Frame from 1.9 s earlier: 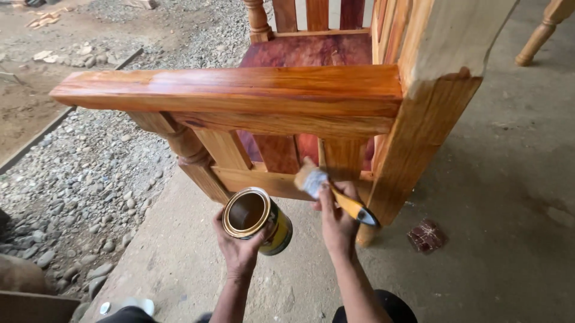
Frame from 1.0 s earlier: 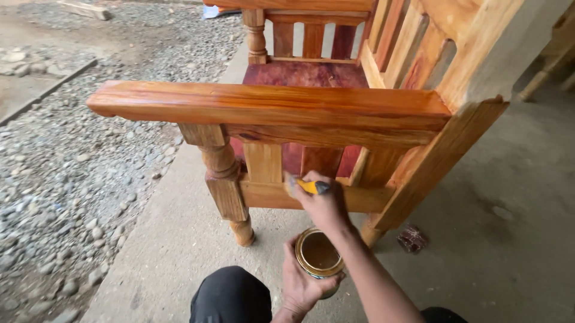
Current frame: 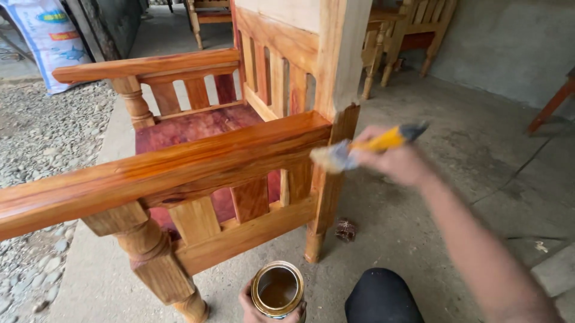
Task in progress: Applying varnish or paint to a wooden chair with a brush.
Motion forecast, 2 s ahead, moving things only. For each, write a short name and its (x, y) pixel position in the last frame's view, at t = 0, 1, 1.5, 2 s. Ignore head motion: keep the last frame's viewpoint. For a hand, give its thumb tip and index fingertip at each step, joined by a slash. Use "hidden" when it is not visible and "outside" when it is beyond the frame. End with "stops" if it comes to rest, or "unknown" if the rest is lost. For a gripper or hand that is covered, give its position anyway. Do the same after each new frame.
open varnish can: (278, 291) (283, 286) (288, 300) (287, 296)
yellow-handled paintbrush: (367, 146) (371, 184) (290, 285) (303, 280)
left hand: (300, 302)/(257, 276) (305, 303)/(264, 274) (313, 316)/(268, 278) (308, 311)/(263, 278)
right hand: (352, 157)/(350, 157) (349, 195)/(350, 192) (286, 293)/(291, 287) (299, 295)/(293, 285)

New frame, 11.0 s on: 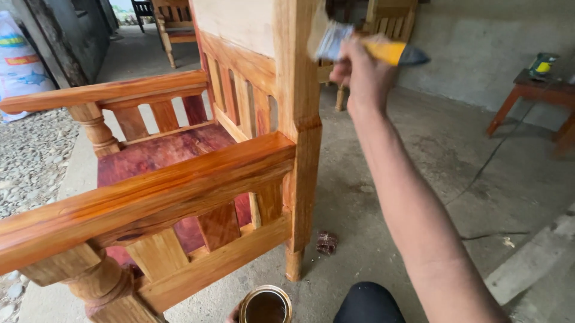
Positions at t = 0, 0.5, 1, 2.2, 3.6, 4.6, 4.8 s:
open varnish can: hidden hidden (268, 309) (264, 310) (252, 322) (205, 322) outside
yellow-handled paintbrush: (368, 48) (359, 125) (288, 122) (278, 101) (350, 210) (301, 215) (298, 214)
right hand: (350, 45)/(354, 47) (347, 117)/(348, 118) (279, 124)/(288, 123) (288, 119)/(292, 112) (338, 206)/(342, 207) (293, 213)/(300, 214) (289, 209)/(295, 210)

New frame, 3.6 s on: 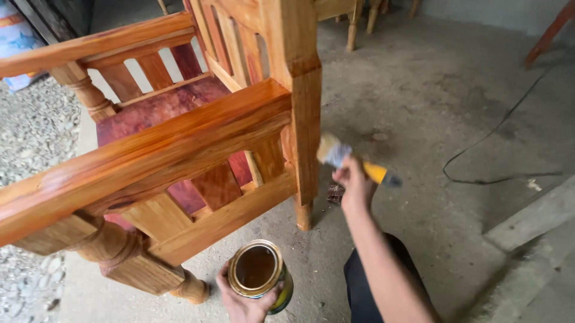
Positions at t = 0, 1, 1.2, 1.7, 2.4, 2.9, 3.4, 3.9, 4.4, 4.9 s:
open varnish can: (261, 275) (213, 277) (211, 279) (204, 279) (206, 279) (211, 282) (211, 281) (215, 279) (210, 281) (135, 319)
yellow-handled paintbrush: (359, 164) (304, 171) (301, 170) (298, 167) (305, 202) (298, 201) (315, 189) (305, 173) (298, 157) (300, 209)
left hand: (243, 277)/(238, 260) (237, 284)/(183, 270) (236, 284)/(182, 270) (229, 287)/(178, 271) (232, 287)/(178, 274) (236, 289)/(181, 276) (233, 293)/(180, 278) (235, 287)/(183, 272) (233, 289)/(180, 277) outside
right hand: (346, 160)/(350, 161) (296, 169)/(303, 170) (291, 166)/(298, 167) (289, 159)/(295, 161) (295, 195)/(300, 196) (290, 196)/(294, 197) (306, 183)/(310, 184) (293, 172)/(295, 170) (290, 165)/(295, 161) (291, 206)/(296, 203)

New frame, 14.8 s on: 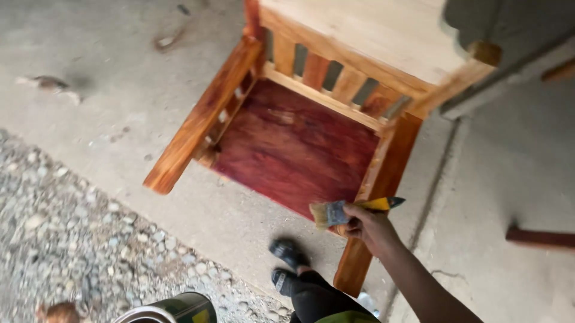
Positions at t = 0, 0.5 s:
yellow-handled paintbrush: (356, 210) (311, 236)
right hand: (350, 205)/(350, 211) (305, 228)/(307, 237)

